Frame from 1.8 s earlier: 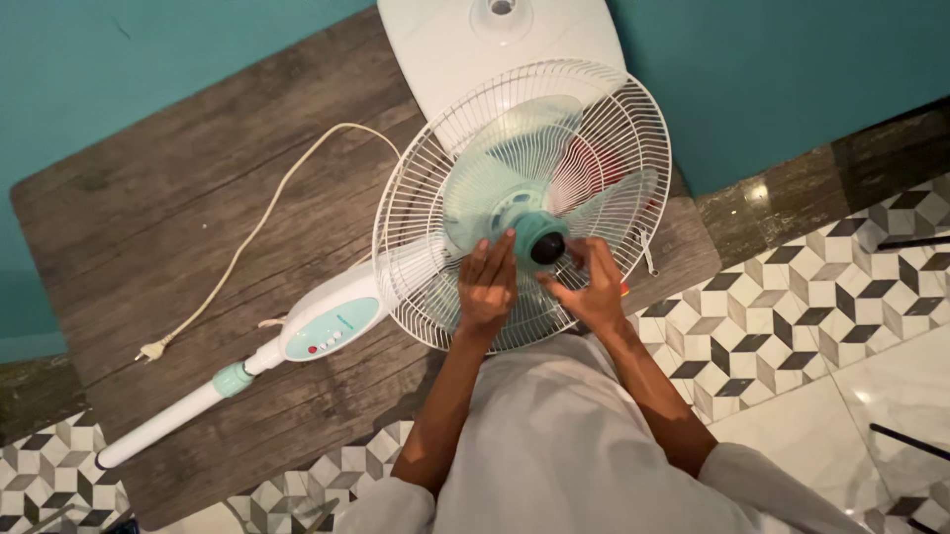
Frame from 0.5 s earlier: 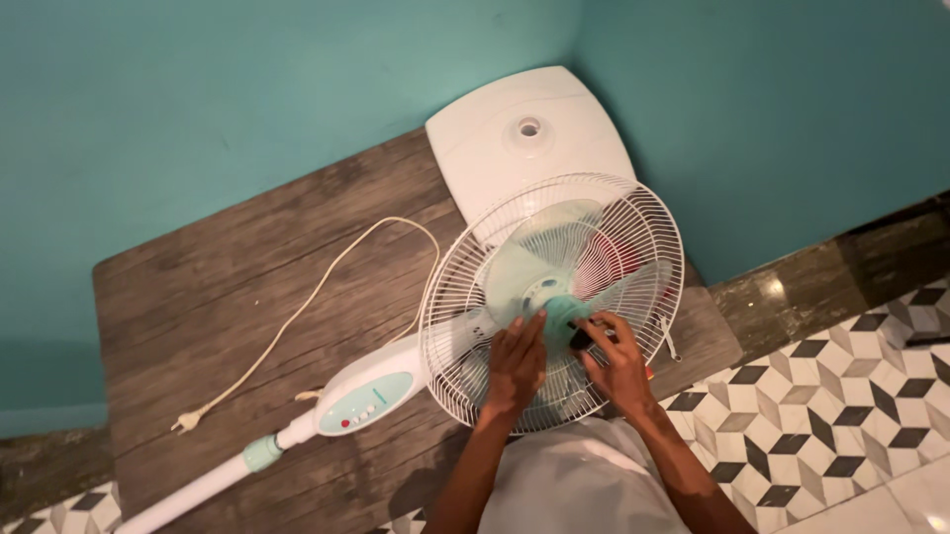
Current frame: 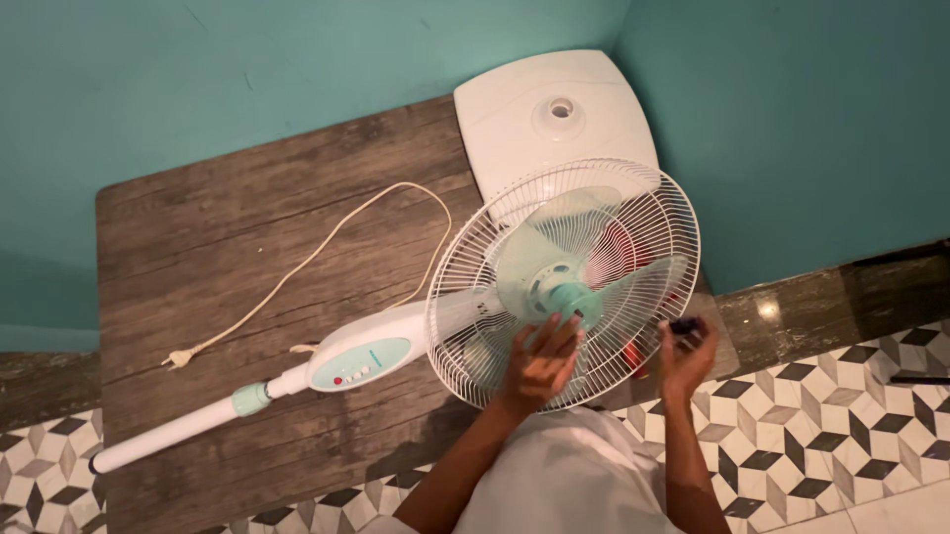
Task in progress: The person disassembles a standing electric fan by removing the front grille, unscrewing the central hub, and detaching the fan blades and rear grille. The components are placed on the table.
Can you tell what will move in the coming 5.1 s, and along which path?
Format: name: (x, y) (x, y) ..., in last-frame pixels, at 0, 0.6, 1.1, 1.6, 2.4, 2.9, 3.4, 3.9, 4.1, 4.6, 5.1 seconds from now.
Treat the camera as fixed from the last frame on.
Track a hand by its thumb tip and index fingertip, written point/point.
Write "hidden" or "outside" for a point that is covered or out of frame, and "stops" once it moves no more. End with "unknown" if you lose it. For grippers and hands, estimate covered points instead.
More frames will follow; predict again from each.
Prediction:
translucent green fan blades: (573, 304) (574, 295) (570, 300) (583, 305) (576, 296) (576, 292) (584, 289) (649, 229) (640, 144) outside outside
left hand: (572, 352)/(578, 328) (575, 349)/(579, 335) (591, 338)/(582, 302) (584, 319)/(555, 288) (583, 305)/(555, 286) (585, 310)/(556, 285) (588, 311)/(561, 290) (639, 243)/(625, 215) (627, 148)/(607, 129) outside outside
right hand: (658, 323)/(699, 310) (669, 329)/(685, 304) (708, 324)/(723, 313) (586, 317)/(600, 290) (578, 316)/(590, 286) (583, 314)/(595, 287) (589, 315)/(604, 294) (637, 274)/(671, 218) (616, 222)/(668, 125) outside outside

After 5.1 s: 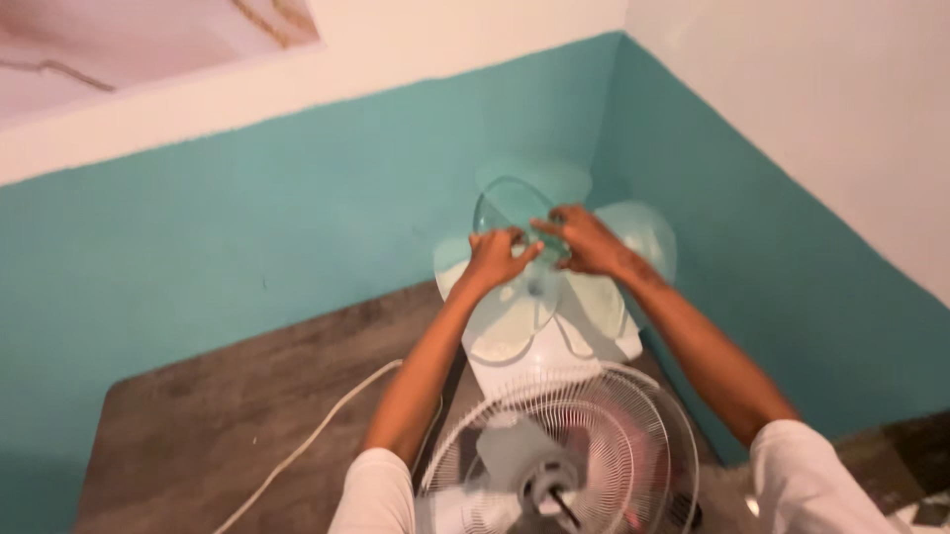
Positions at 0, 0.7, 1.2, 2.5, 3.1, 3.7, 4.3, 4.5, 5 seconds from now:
translucent green fan blades: (543, 248) (549, 286) (542, 297) (531, 317) stops
white standing fan with rear grille: (453, 507) (453, 507) (453, 507) (411, 507) (405, 496) (369, 506) (356, 508) (359, 509) (367, 504)
white grille locking nut: (552, 488) (552, 488) (552, 488) (519, 473) (510, 452) (480, 445) (474, 443) stops
left hand: (540, 250)/(522, 242) (531, 288)/(530, 279) (542, 309)/(545, 303) (526, 487)/(541, 461) (516, 472)/(526, 435) (485, 476)/(489, 418) (482, 471)/(476, 417) (487, 467)/(478, 415) (492, 458)/(476, 413)
right hand: (558, 271)/(532, 222) (559, 309)/(540, 266) (549, 322)/(544, 303) (589, 489)/(622, 473) (651, 459)/(649, 455) (636, 456)/(638, 455) (622, 461)/(637, 431) (621, 446)/(632, 417) (627, 440)/(635, 413)

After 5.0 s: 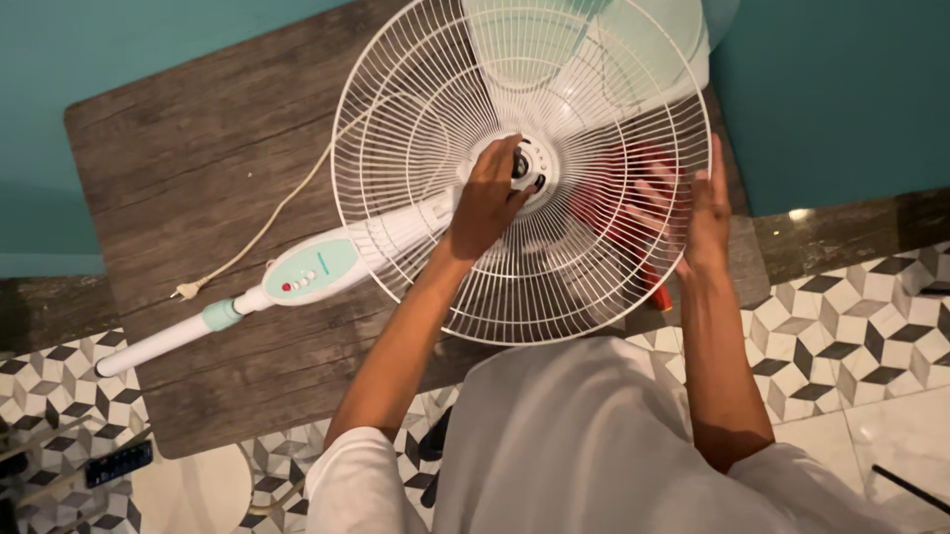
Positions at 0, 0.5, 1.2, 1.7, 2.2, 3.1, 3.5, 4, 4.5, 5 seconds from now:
white standing fan with rear grille: (398, 233) (396, 228) (396, 230) (395, 217) (404, 191) (392, 199) (389, 208) (391, 213) (394, 213) (373, 228)
white grille locking nut: (520, 165) (515, 164) (516, 161) (503, 144) (496, 130) (498, 137) (494, 141) (485, 155) (497, 167) (488, 176)
left hand: (531, 190)/(515, 137) (532, 182)/(511, 135) (525, 180)/(508, 121) (519, 149)/(501, 142) (515, 117)/(491, 124) (526, 149)/(502, 112) (521, 138)/(488, 142) (504, 135)/(488, 148) (514, 202)/(519, 161) (455, 169)/(490, 156)
right hand: (704, 170)/(716, 140) (694, 191)/(708, 168) (635, 173)/(648, 130) (564, 140)/(562, 109) (569, 120)/(569, 82) (567, 124)/(566, 89) (565, 132)/(565, 97) (563, 137)/(560, 102) (559, 165)/(561, 122) (545, 177)/(550, 138)

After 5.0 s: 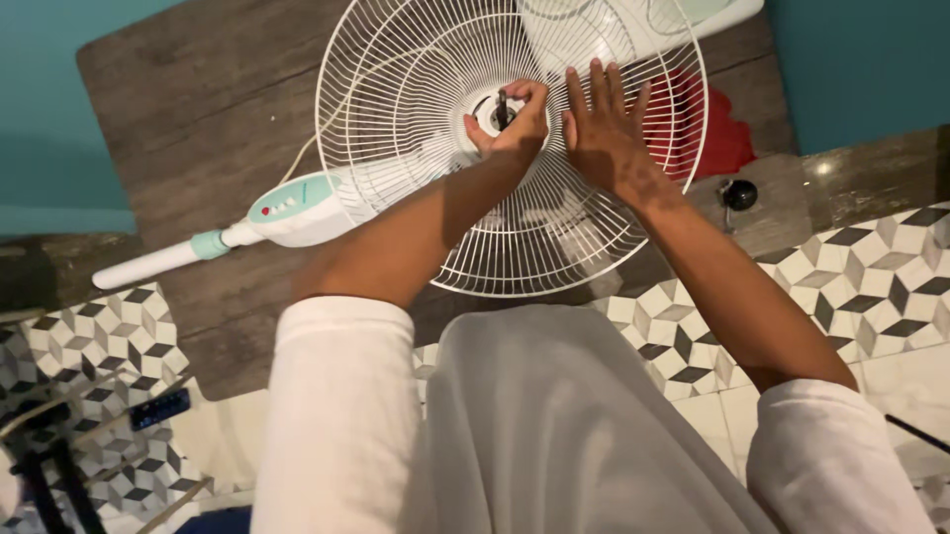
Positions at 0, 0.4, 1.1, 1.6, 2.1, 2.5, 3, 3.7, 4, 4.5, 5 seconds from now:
white standing fan with rear grille: (378, 181) (377, 182) (377, 178) (380, 184) (387, 180) (392, 178) (388, 177) (395, 194) (397, 195) (400, 194) (406, 221)
white grille locking nut: (502, 117) (500, 120) (498, 123) (501, 126) (508, 133) (511, 128) (520, 131) (519, 147) (518, 155) stops
left hand: (464, 111)/(504, 93) (469, 109)/(490, 101) (469, 120)/(483, 107) (469, 129)/(483, 109) (488, 144)/(489, 120) (520, 140)/(503, 120) (527, 165)/(530, 106) (545, 164)/(515, 123) (519, 188)/(513, 128) (529, 183)/(514, 126) (534, 182)/(503, 135)
right hand: (566, 117)/(574, 68) (565, 120)/(573, 74) (531, 172)/(561, 92) (515, 197)/(549, 112) (514, 199)/(555, 121) (513, 208)/(573, 120) (516, 209)/(569, 117) (522, 212)/(563, 124) (520, 218)/(561, 129) (524, 199)/(556, 127) (523, 201)/(543, 135)

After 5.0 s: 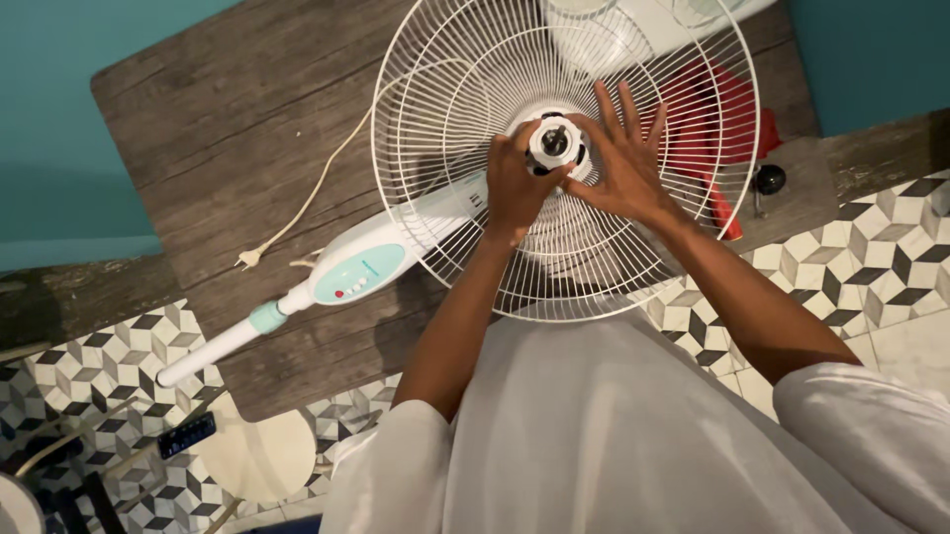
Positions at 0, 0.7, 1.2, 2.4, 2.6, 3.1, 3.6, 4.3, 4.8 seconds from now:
white standing fan with rear grille: (438, 220) (434, 224) (433, 225) (429, 225) (434, 224) (431, 230) (413, 221) (429, 209) (436, 224)
left hand: (570, 169)/(537, 122) (561, 183)/(551, 117) (560, 179)/(534, 123) (558, 175)/(536, 119) (559, 172)/(531, 120) (556, 173)/(521, 122) (550, 174)/(549, 106) (556, 167)/(534, 109) (566, 165)/(522, 120)
right hand: (558, 189)/(573, 118) (562, 163)/(574, 128) (578, 158)/(568, 129) (559, 173)/(567, 133) (567, 163)/(560, 117) (557, 157)/(553, 115) (557, 170)/(567, 132) (562, 158)/(560, 114) (570, 168)/(548, 116)

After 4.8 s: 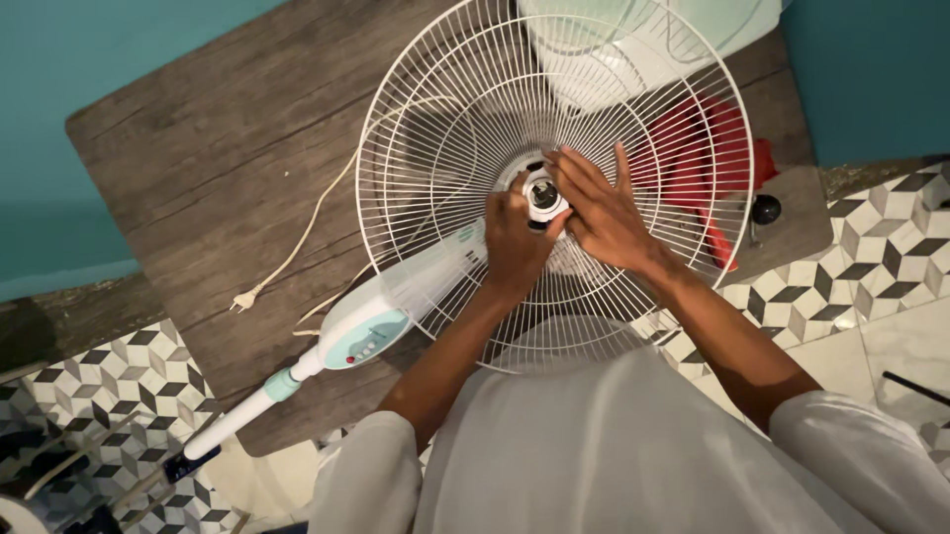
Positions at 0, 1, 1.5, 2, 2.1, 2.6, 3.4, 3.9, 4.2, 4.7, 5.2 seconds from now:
white standing fan with rear grille: (435, 277) (430, 296) (435, 295) (426, 295) (417, 293) (442, 286) (419, 293) (437, 290) (425, 289) (428, 288) (441, 283)
white grille locking nut: (543, 194) (554, 210) (551, 211) (537, 212) (541, 210) (542, 211) (549, 206) (548, 198) (545, 197) (551, 196) (553, 193)
left hand: (568, 217)/(524, 175) (557, 243)/(534, 202) (562, 241)/(526, 212) (540, 243)/(533, 182) (528, 235)/(543, 182) (540, 236)/(545, 189) (558, 235)/(532, 186) (575, 213)/(528, 188) (545, 241)/(539, 172) (557, 229)/(543, 170) (576, 224)/(531, 179)
right hand: (571, 216)/(550, 165) (572, 221)/(576, 190) (585, 217)/(563, 190) (554, 235)/(554, 175) (554, 249)/(554, 185) (544, 234)/(558, 189) (577, 209)/(554, 178) (584, 203)/(563, 181) (558, 237)/(557, 180) (572, 211)/(566, 174) (581, 202)/(577, 181)

